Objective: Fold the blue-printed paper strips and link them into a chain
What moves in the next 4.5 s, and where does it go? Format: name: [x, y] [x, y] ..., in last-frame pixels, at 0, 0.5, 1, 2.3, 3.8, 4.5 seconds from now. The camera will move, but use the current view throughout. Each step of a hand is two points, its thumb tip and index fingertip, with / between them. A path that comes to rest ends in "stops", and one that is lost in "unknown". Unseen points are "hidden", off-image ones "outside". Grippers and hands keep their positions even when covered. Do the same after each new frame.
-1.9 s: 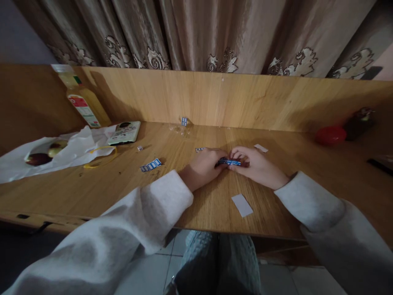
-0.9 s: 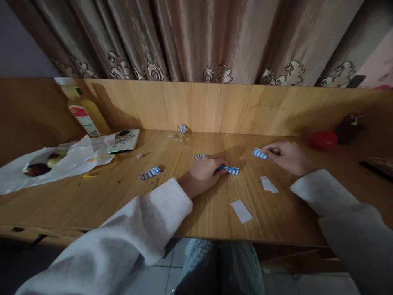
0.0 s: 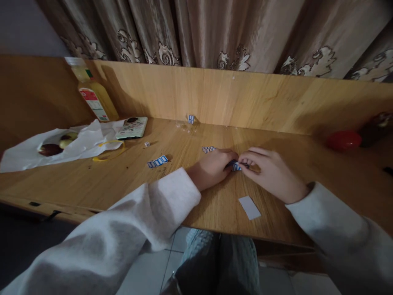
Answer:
blue-printed paper strip: hidden hidden hidden [282, 180] [285, 177] [289, 174]
right hand: [243, 164]/[240, 167] [243, 168]/[239, 166] [244, 170]/[241, 167] [281, 186]/[276, 184] [287, 179]/[276, 177] [285, 172]/[287, 169]

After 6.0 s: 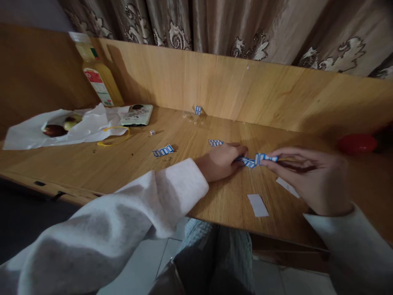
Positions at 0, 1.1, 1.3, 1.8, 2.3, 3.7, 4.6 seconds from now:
right hand: [266, 164]/[269, 158] [251, 168]/[249, 162] [250, 167]/[249, 164] [251, 172]/[252, 170] [295, 173]/[287, 169] unknown

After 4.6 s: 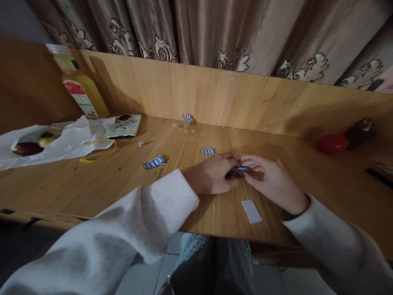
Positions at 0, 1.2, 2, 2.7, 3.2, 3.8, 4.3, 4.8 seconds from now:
wide white-backed paper strip: [251, 211] [251, 211] [251, 211] [251, 211] [251, 211] [275, 228] [258, 178] [242, 170]
left hand: [238, 176]/[240, 173] [240, 168]/[239, 167] [237, 166]/[237, 167] [237, 170]/[239, 171] [232, 167]/[235, 166] [233, 168]/[237, 167] [232, 172]/[236, 170] [232, 171]/[237, 170]
right hand: [243, 173]/[238, 162] [241, 170]/[240, 169] [242, 171]/[242, 169] [242, 173]/[242, 171] [262, 195]/[249, 187] [292, 245]/[282, 240] [263, 182]/[264, 180] [247, 173]/[249, 175]

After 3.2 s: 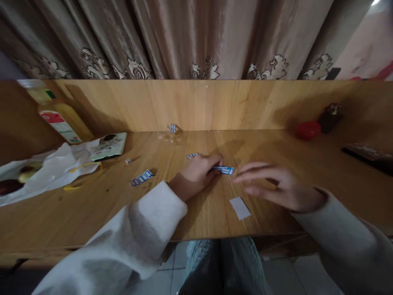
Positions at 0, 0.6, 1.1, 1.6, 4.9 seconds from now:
wide white-backed paper strip: [239, 207] [262, 222] [241, 177] [229, 171] hidden
left hand: [218, 171]/[221, 168] [219, 171]/[223, 170] [220, 175]/[223, 172] [219, 175]/[224, 173] [201, 168]/[201, 167]
right hand: [244, 193]/[232, 187] [277, 236]/[267, 233] [244, 181]/[244, 179] [232, 174]/[234, 175] unknown

